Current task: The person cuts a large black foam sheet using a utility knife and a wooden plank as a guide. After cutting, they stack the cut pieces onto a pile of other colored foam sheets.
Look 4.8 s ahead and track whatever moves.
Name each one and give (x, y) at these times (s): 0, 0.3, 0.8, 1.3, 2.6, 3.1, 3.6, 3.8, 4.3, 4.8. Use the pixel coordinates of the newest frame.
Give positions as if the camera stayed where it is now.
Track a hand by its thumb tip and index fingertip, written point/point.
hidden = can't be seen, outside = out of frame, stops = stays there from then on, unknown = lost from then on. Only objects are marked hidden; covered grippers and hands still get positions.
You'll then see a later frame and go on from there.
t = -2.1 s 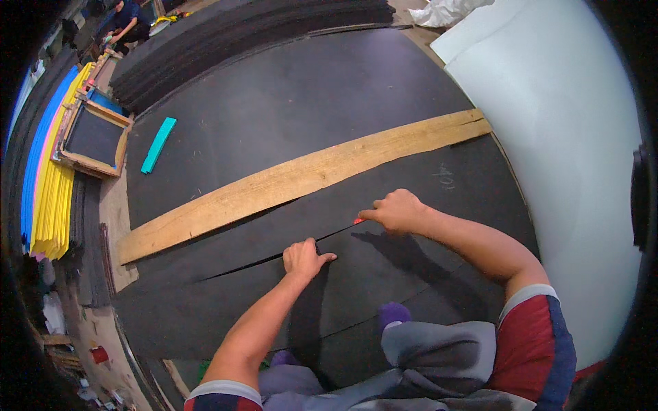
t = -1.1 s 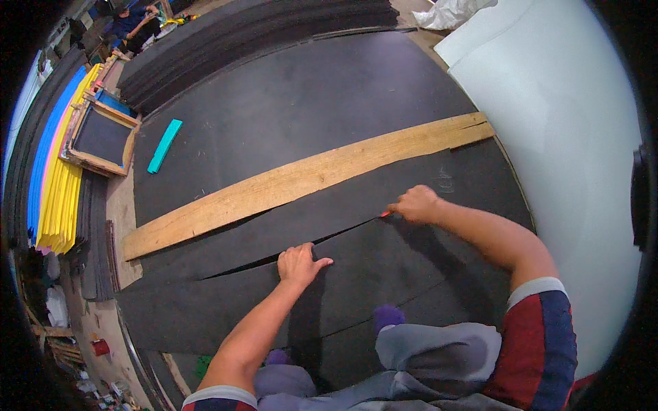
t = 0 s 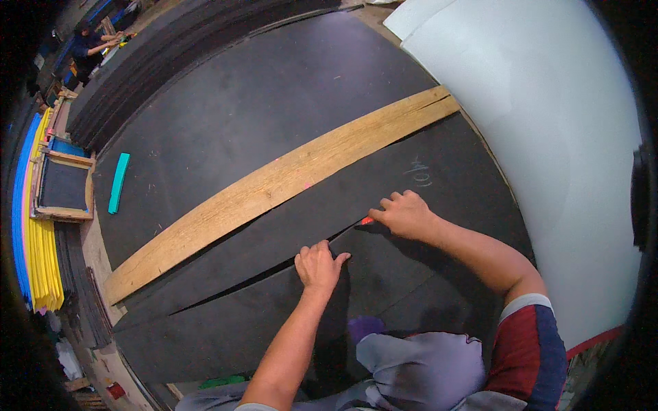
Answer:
red utility knife: (367, 220) (368, 218) (445, 161) (397, 203) (446, 169) (431, 183) (445, 171) (455, 172) (401, 180) (251, 265)
wide black foam panel: (344, 286) (344, 287) (351, 282) (367, 273) (371, 267) (373, 270) (370, 267) (370, 266) (322, 289) (268, 316)
left hand: (345, 256)/(325, 247) (345, 257)/(325, 245) (349, 255)/(324, 244) (369, 247)/(348, 238) (376, 240)/(351, 235) (377, 243)/(353, 237) (375, 241)/(350, 236) (379, 240)/(354, 234) (301, 275)/(288, 255) (246, 317)/(228, 291)
right hand: (386, 221)/(375, 212) (384, 217)/(379, 213) (457, 166)/(451, 160) (416, 205)/(400, 196) (457, 176)/(450, 167) (443, 182)/(437, 181) (455, 170)/(454, 170) (465, 168)/(463, 168) (413, 188)/(412, 178) (267, 267)/(266, 253)

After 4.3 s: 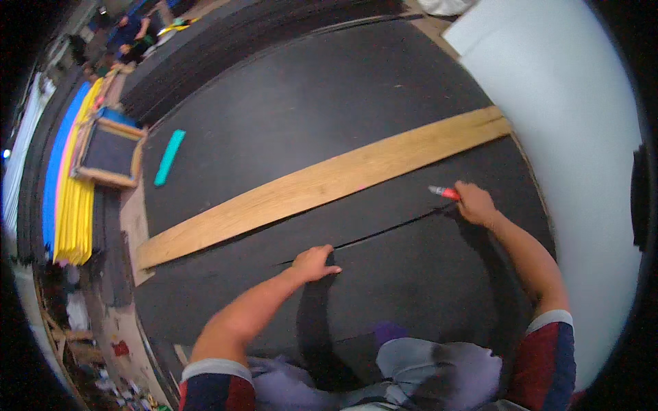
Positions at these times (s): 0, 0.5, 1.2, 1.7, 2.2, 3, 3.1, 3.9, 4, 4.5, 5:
red utility knife: (446, 192) (296, 252) (283, 306) (274, 317) (268, 292) (286, 225) (288, 228) (286, 241) stops
wide black foam panel: (355, 288) (297, 306) (278, 302) (243, 304) (238, 293) (260, 310) (259, 308) (269, 281) (263, 279) (168, 380) hidden
left hand: (337, 271)/(329, 251) (277, 303)/(264, 276) (270, 345)/(254, 326) (234, 331)/(214, 316) (213, 310)/(204, 288) (238, 336)/(243, 320) (237, 334)/(244, 319) (219, 315)/(221, 302) (209, 318)/(216, 306) (113, 404)/(118, 382) unknown
right hand: (456, 202)/(456, 192) (307, 258)/(308, 245) (289, 310)/(291, 300) (283, 350)/(282, 309) (282, 308)/(266, 291) (297, 231)/(298, 221) (299, 234)/(300, 222) (363, 268)/(341, 256) (366, 262)/(341, 253) (568, 334)/(490, 316) unknown

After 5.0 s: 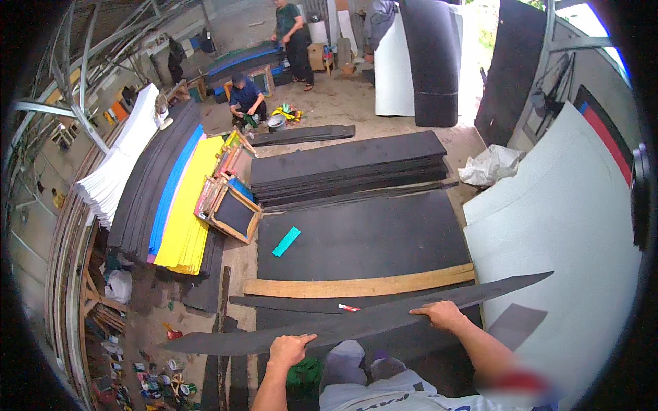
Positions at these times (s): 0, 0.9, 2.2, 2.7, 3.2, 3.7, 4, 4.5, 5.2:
wide black foam panel: (360, 324) (334, 211) (336, 128) (338, 160) (334, 163) (281, 176) stops
left hand: (303, 346)/(316, 335) (286, 250)/(294, 242) (301, 159)/(308, 147) (311, 186)/(315, 176) (313, 192)/(314, 180) (340, 193)/(331, 194) (358, 218)/(355, 227) (358, 259)/(361, 268) (373, 302)/(375, 315)
right hand: (430, 318)/(411, 311) (418, 219)/(398, 211) (386, 134)/(375, 129) (383, 172)/(375, 165) (379, 175)/(374, 167) (378, 177)/(375, 167) (359, 201)/(354, 199) (351, 247)/(344, 253) (358, 319)/(352, 319)

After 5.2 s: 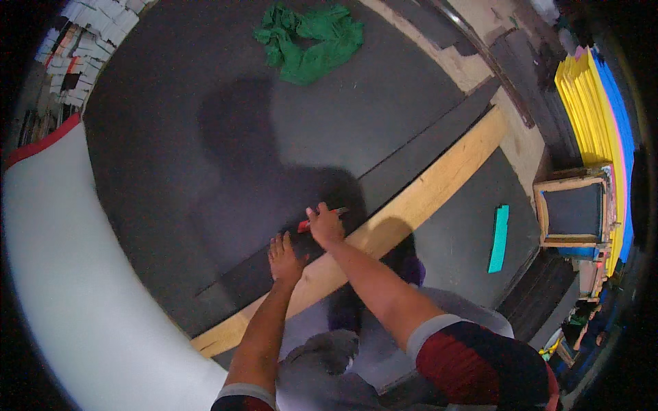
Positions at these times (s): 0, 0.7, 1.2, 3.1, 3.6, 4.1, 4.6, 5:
red utility knife: (311, 222) (397, 146) (454, 62) (432, 43) (424, 54) (469, 135) (446, 172) (426, 193)
narrow tapered black foam strip: (360, 198) (397, 167) (401, 47) outside (414, 16) stops
long wooden plank: (370, 239) (370, 239) (370, 239) (370, 239) (370, 239) (442, 179) (421, 181) (399, 196)
left hand: (305, 255)/(287, 235) (323, 196)/(299, 175) (395, 119)/(345, 80) (382, 131)/(341, 102) (376, 128)/(337, 91) (357, 120)/(330, 83) (393, 175)/(366, 141) (359, 222)/(336, 214)
right hand: (308, 212)/(319, 204) (391, 159)/(394, 139) (448, 65)/(462, 68) (425, 49)/(438, 36) (423, 60)/(430, 51) (467, 143)/(474, 128) (444, 182)/(448, 153) (438, 205)/(410, 179)

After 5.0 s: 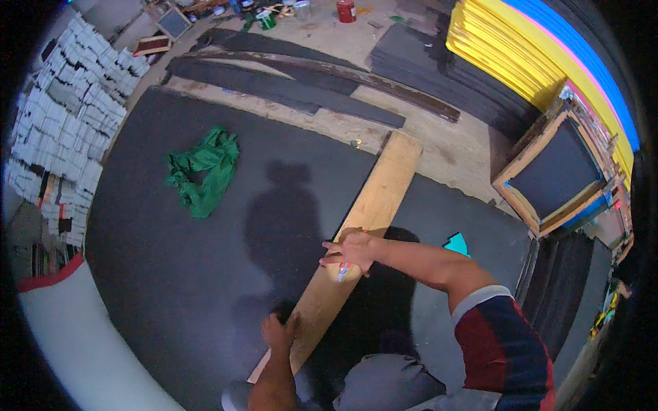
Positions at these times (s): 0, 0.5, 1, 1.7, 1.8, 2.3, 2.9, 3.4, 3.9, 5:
red utility knife: (343, 269) (344, 258) (347, 174) (345, 96) (347, 96) (349, 90) (360, 97) (291, 119) (281, 142) (285, 27)
long wooden plank: (341, 272) (328, 268) (272, 182) (281, 90) (282, 88) (310, 88) (310, 90) (337, 102) stops
green cloth: (203, 171) (203, 171) (203, 171) (203, 171) (203, 171) (203, 171) (203, 171) (203, 171) (239, 163) (271, 18)
left hand: (297, 315)/(278, 312) (289, 322)/(273, 328) (221, 191)/(190, 194) (199, 94)/(217, 89) (213, 86)/(228, 85) (262, 84)/(264, 84) (277, 83)/(277, 87) (224, 157)/(201, 145) (262, 168)/(258, 160) (284, 145)/(272, 134)
right hand: (369, 272)/(322, 262) (362, 258)/(325, 255) (350, 178)/(331, 135) (354, 116)/(342, 70) (352, 115)/(344, 71) (351, 107)/(352, 75) (356, 114)/(359, 83) (290, 128)/(292, 106) (270, 153)/(280, 147) (281, 31)/(285, 23)

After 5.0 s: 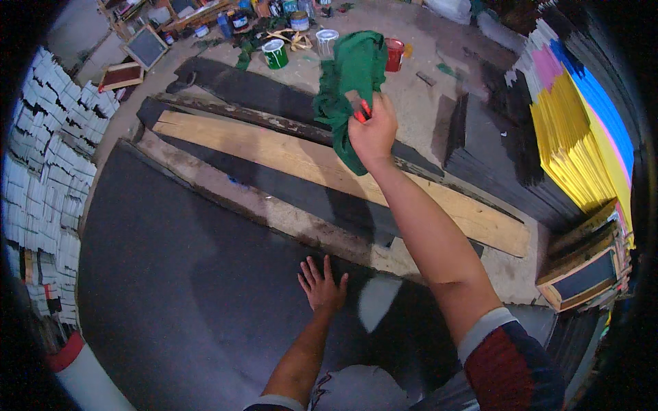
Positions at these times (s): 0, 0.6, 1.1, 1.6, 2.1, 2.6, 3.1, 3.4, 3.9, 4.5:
red utility knife: (361, 108) (337, 174) (434, 221) (490, 285) (487, 356) (498, 330) (501, 287) (490, 216) (483, 142) (484, 146)
green cloth: (347, 92) (336, 153) (339, 157) stops
small turquoise foam piece: (492, 360) (492, 360) (492, 360) (492, 360) (493, 366) (493, 336) (500, 280) (493, 213) (481, 156) (480, 155)
left hand: (345, 274)/(325, 256) (345, 278)/(324, 260) (350, 276)/(336, 253) (466, 313)/(477, 294) (475, 340)/(487, 325) (479, 333)/(488, 314) (442, 288)/(438, 267) (433, 293)/(429, 271) (436, 297)/(428, 276) unknown
right hand: (355, 114)/(361, 99) (338, 186)/(342, 149) (437, 230)/(439, 212) (487, 289)/(495, 281) (483, 358)/(499, 342) (489, 339)/(506, 322) (494, 294)/(508, 275) (484, 224)/(496, 203) (475, 153)/(484, 139) (486, 153)/(485, 143)

